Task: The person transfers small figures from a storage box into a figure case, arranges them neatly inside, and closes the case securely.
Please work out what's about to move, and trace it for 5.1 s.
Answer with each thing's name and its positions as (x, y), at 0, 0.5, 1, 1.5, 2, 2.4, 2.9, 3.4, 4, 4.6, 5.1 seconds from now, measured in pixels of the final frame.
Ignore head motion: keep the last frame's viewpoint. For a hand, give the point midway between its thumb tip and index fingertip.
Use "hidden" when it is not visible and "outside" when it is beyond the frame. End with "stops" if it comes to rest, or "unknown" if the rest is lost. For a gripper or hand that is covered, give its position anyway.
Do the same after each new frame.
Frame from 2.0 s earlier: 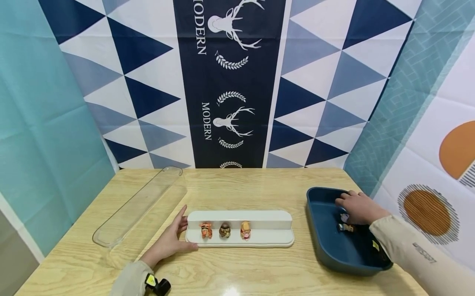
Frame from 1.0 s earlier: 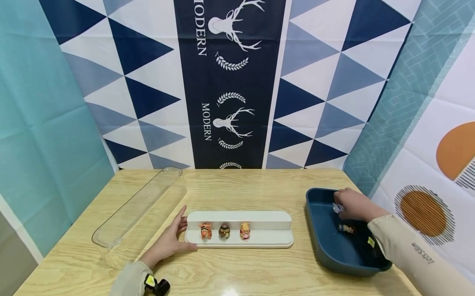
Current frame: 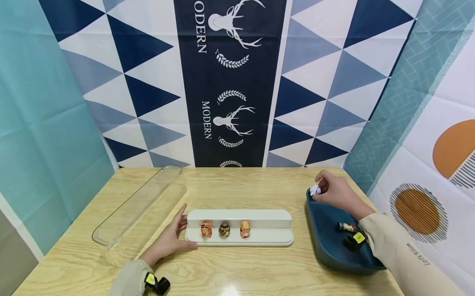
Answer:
white and purple figurine: (315, 190) (299, 194) (284, 203) (270, 216) (264, 226) stops
right hand: (322, 190) (304, 196) (289, 207) (275, 221) (270, 231) (269, 233) (270, 232) (269, 230) (268, 229) (284, 224) (304, 211)

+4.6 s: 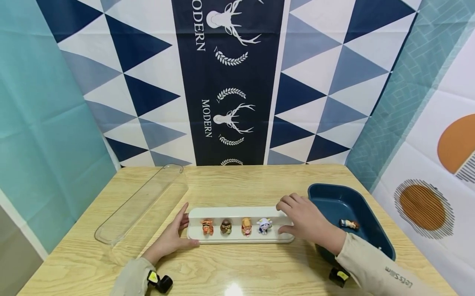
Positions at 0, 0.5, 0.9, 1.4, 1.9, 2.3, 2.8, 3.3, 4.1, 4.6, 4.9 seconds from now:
brown-haired figurine: (350, 224) (350, 224) (350, 224) (350, 224) (346, 223) (343, 221) (334, 199) (322, 184) (299, 188) (291, 189) (285, 193)
right hand: (285, 222) (306, 209) (324, 206) (344, 215) (355, 224) (354, 225) (341, 205) (325, 189) (310, 186) (293, 186) (289, 189)

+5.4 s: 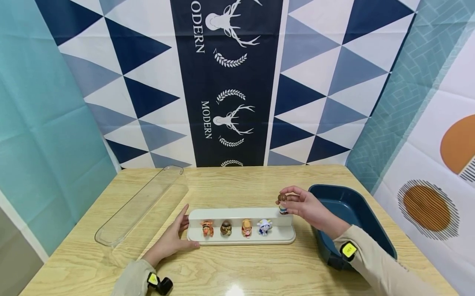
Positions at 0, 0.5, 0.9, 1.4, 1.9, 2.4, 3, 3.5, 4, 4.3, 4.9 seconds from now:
brown-haired figurine: (283, 203) (278, 217) (279, 221) (278, 226) stops
right hand: (288, 199) (285, 213) (285, 218) (284, 224) (285, 225) (284, 222) (288, 224) (293, 224) (297, 228) stops

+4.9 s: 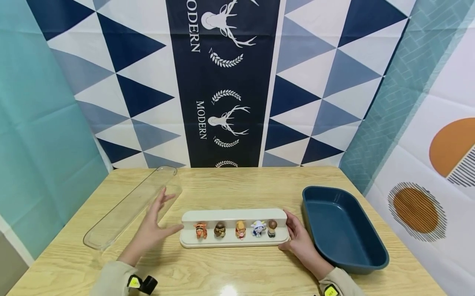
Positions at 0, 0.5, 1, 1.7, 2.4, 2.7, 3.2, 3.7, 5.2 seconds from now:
clear plastic case cover: (134, 215) (134, 215) (133, 214) (134, 213) (157, 188) (174, 181) (207, 184) (225, 196) (236, 211)
left hand: (181, 206) (143, 208) (140, 212) (143, 210) (165, 191) (178, 186) (206, 187) (217, 196) (232, 206)

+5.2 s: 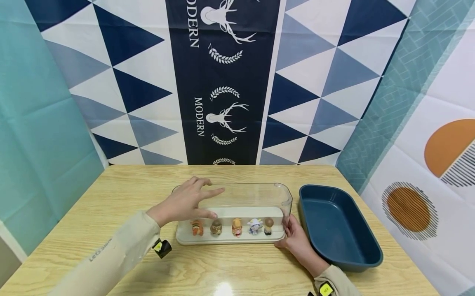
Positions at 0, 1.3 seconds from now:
left hand: (228, 203) (229, 215)

